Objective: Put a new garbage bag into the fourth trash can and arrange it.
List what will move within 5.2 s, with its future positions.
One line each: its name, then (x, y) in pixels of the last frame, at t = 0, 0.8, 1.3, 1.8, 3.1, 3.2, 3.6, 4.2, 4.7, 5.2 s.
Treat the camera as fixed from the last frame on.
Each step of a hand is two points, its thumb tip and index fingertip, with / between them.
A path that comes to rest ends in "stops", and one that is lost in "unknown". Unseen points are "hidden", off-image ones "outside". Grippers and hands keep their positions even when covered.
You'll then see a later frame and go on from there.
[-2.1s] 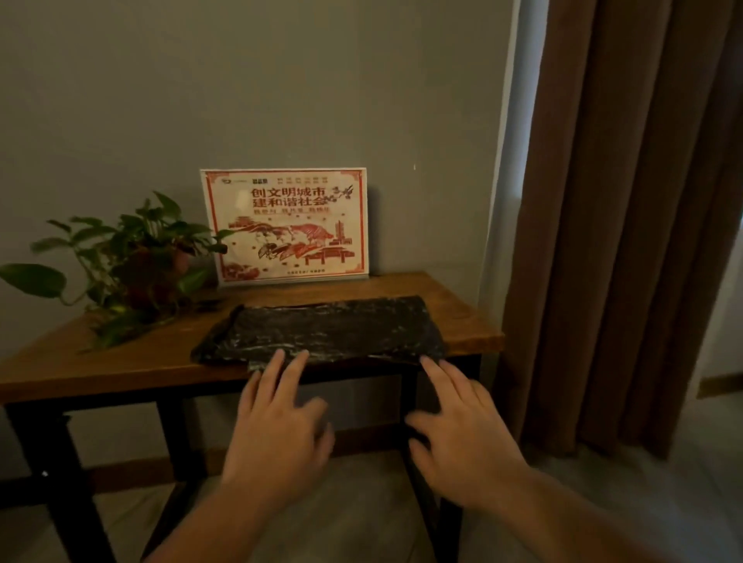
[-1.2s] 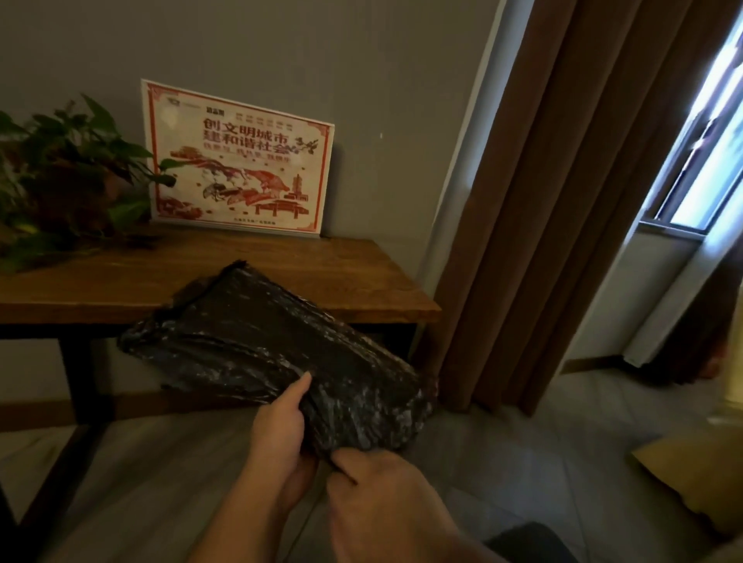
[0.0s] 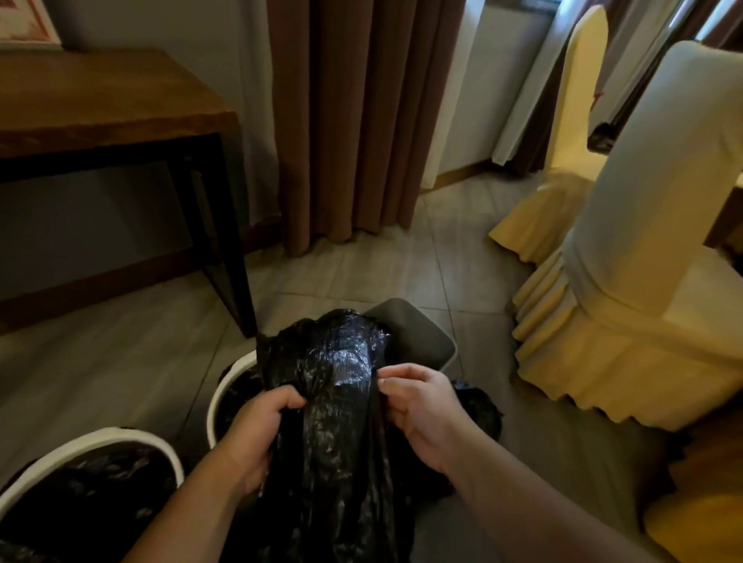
new black garbage bag: (331, 430) (533, 365) (492, 332) (465, 347) (450, 323) (450, 323) (441, 313) (447, 312) (452, 322) (450, 319)
left hand: (312, 408)/(327, 408) (499, 322)/(508, 313) (447, 305)/(453, 301) (417, 319)/(437, 313) (354, 326)/(352, 317) (356, 322)/(349, 307) (350, 325)/(348, 295) (367, 325)/(357, 314) (366, 349)/(361, 325) (369, 335)/(373, 336)
right hand: (383, 388)/(380, 377) (506, 312)/(514, 295) (492, 305)/(494, 291) (466, 346)/(471, 333) (501, 278)/(486, 265) (498, 276)/(486, 265) (494, 298)/(484, 287) (496, 296)/(488, 282) (496, 304)/(485, 288) (492, 308)/(490, 309)

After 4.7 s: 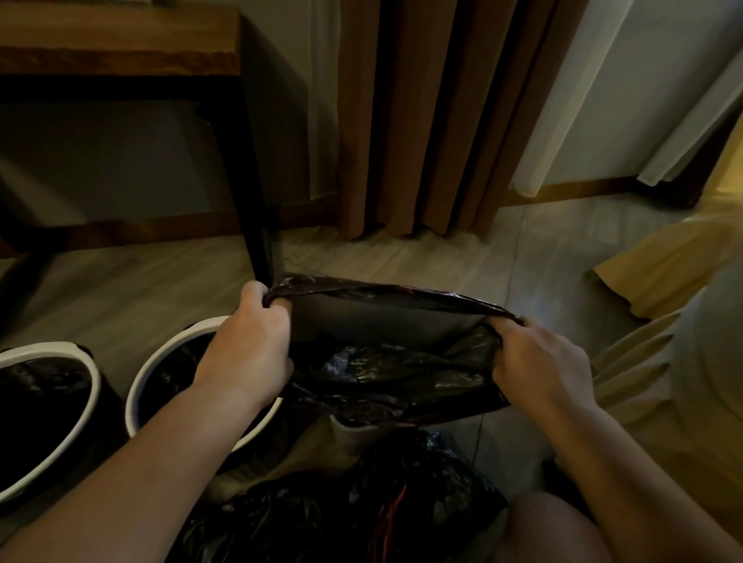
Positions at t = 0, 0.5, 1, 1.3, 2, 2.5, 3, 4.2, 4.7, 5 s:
new black garbage bag: (392, 354) (387, 348) (387, 360) (390, 363) (396, 373) (391, 392) (400, 391) (393, 384) (392, 375) (389, 359)
left hand: (278, 351)/(281, 320) (281, 335)/(288, 337) (288, 361)/(288, 339) (301, 329)/(312, 329) (308, 376)/(314, 347) (302, 377)/(305, 361) (310, 387)/(312, 379) (295, 373)/(301, 356) (320, 371)/(331, 332) (342, 356)/(359, 295)
right hand: (496, 352)/(488, 326) (487, 357)/(483, 357) (488, 362)/(482, 345) (489, 364)/(488, 360) (493, 381)/(483, 368) (491, 394)/(494, 400) (484, 396)/(473, 383) (485, 395)/(480, 373) (472, 407)/(455, 360) (444, 383)/(430, 336)

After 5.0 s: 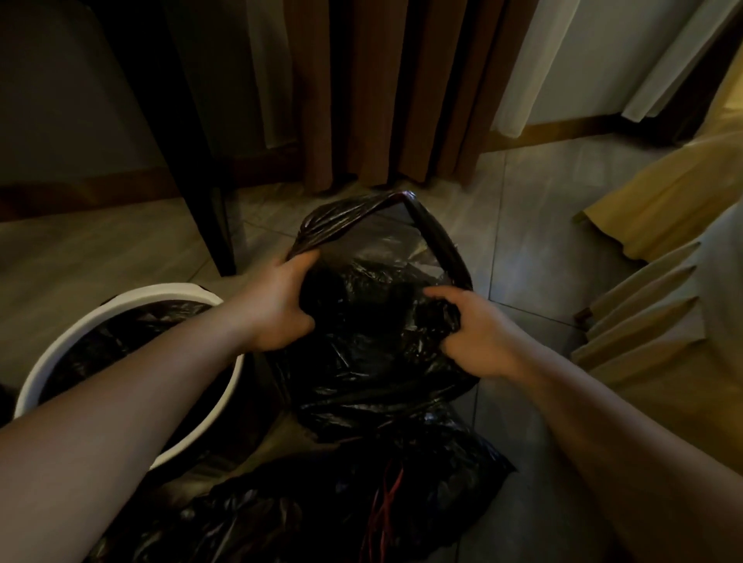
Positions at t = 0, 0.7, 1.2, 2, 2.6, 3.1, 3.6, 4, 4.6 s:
new black garbage bag: (371, 319) (360, 344) (366, 350) (359, 344) (367, 328) (364, 329) (363, 328) (361, 341) (356, 336)
left hand: (311, 321)/(327, 242) (348, 336)/(351, 330) (348, 350)/(346, 353) (333, 336)/(334, 337) (345, 326)/(344, 293) (323, 339)/(320, 300) (321, 389)/(323, 363) (321, 414)/(307, 389) (301, 394)/(299, 387)
right hand: (442, 343)/(420, 287) (383, 352)/(379, 356) (383, 351)/(371, 337) (392, 354)/(382, 341) (397, 341)/(393, 337) (438, 322)/(427, 317) (456, 356)/(452, 336) (452, 371)/(460, 339) (454, 341)/(443, 334)

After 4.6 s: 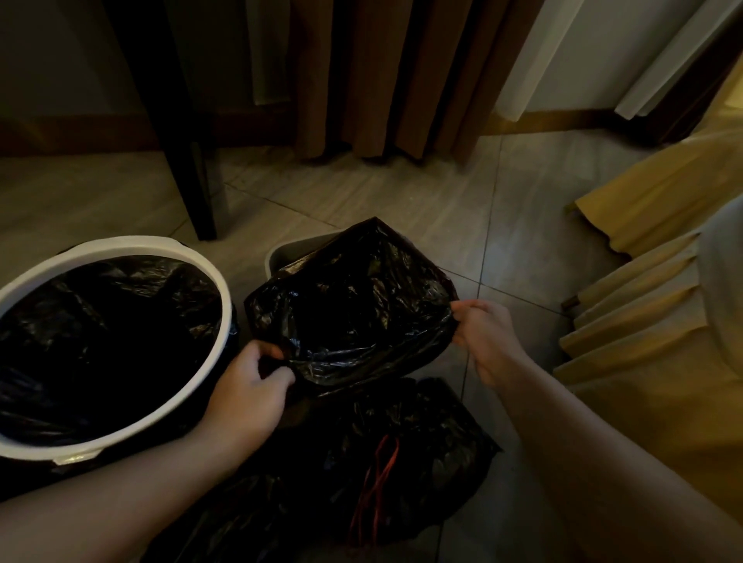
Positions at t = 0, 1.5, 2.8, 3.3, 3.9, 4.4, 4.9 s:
new black garbage bag: (354, 308) (367, 323) (369, 328) (363, 317) (361, 310) stops
left hand: (292, 367)/(290, 358) (297, 254)/(300, 254) (288, 263)/(294, 257) (288, 258)/(291, 248) (300, 352)/(281, 296) (296, 334)/(292, 342) (308, 350)/(286, 326)
right hand: (456, 318)/(445, 310) (418, 243)/(414, 253) (431, 265)/(426, 275) (425, 292)/(416, 289) (446, 348)/(453, 335) (307, 323)/(307, 315) (348, 355)/(351, 353)

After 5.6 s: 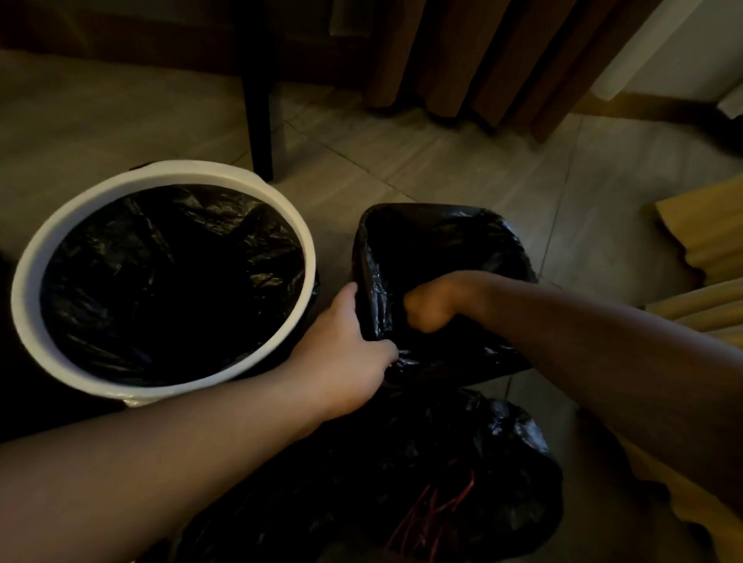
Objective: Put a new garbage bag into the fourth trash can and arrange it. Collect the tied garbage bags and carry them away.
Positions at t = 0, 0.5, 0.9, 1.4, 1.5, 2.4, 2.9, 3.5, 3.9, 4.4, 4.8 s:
tied black garbage bag with red drawstring: (470, 478) (470, 478) (470, 478) (470, 478) (470, 478) (470, 478) (473, 472) (476, 476) (523, 497) (580, 533) outside
left hand: (396, 343)/(355, 267) (429, 378)/(379, 264) (434, 384)/(378, 260) (431, 384)/(392, 263) (431, 379)/(392, 262) (352, 489)/(364, 474) outside outside outside (487, 532)/(490, 539) outside
right hand: (418, 324)/(419, 328) (427, 351)/(440, 362) (452, 325)/(437, 322) (453, 338)/(444, 339) (451, 338)/(444, 342) (555, 503)/(542, 512) (440, 505)/(448, 561) (531, 509)/(502, 522) outside outside outside

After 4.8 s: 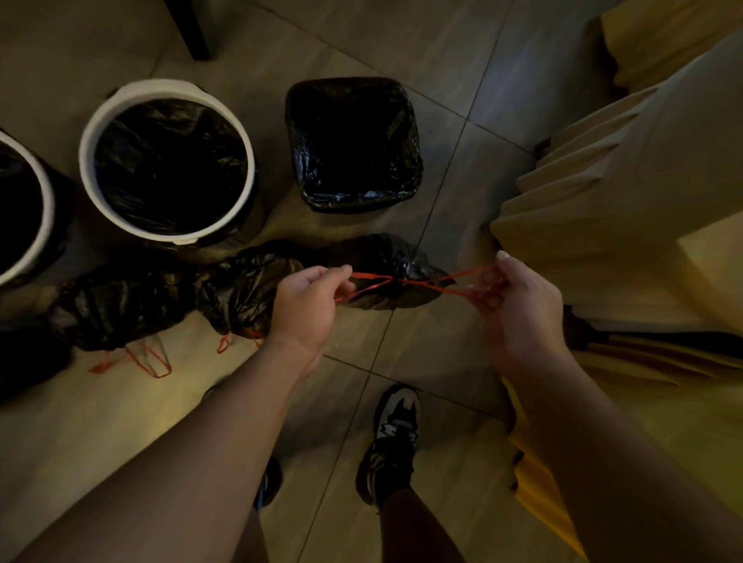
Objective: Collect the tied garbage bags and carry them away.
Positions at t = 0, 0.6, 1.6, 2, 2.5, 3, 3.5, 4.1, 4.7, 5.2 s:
tied black garbage bag with red drawstring: (381, 272) (366, 344) (283, 428) (148, 464) (155, 445) (156, 440) (135, 451) (145, 446) (156, 455) (123, 479)
tied black garbage bag with red drawstring: (250, 290) (250, 290) (250, 290) (250, 290) (250, 290) (228, 303) (248, 293) (235, 301) (221, 312) (185, 342)
left hand: (347, 266)/(353, 285) (321, 280)/(365, 289) (217, 430)/(286, 409) (134, 466)/(171, 450) (137, 433)/(143, 421) (116, 404)/(137, 398) (85, 411)/(117, 400) (96, 407)/(116, 399) (113, 419)/(128, 410) (71, 406)/(135, 400)
right hand: (493, 255)/(483, 270) (471, 319)/(464, 322) (361, 397)/(357, 374) (289, 362)/(281, 366) (242, 342)/(259, 335) (242, 323)/(248, 333) (210, 337)/(222, 347) (242, 352)/(247, 354) (256, 325)/(270, 342) (215, 330)/(248, 359)

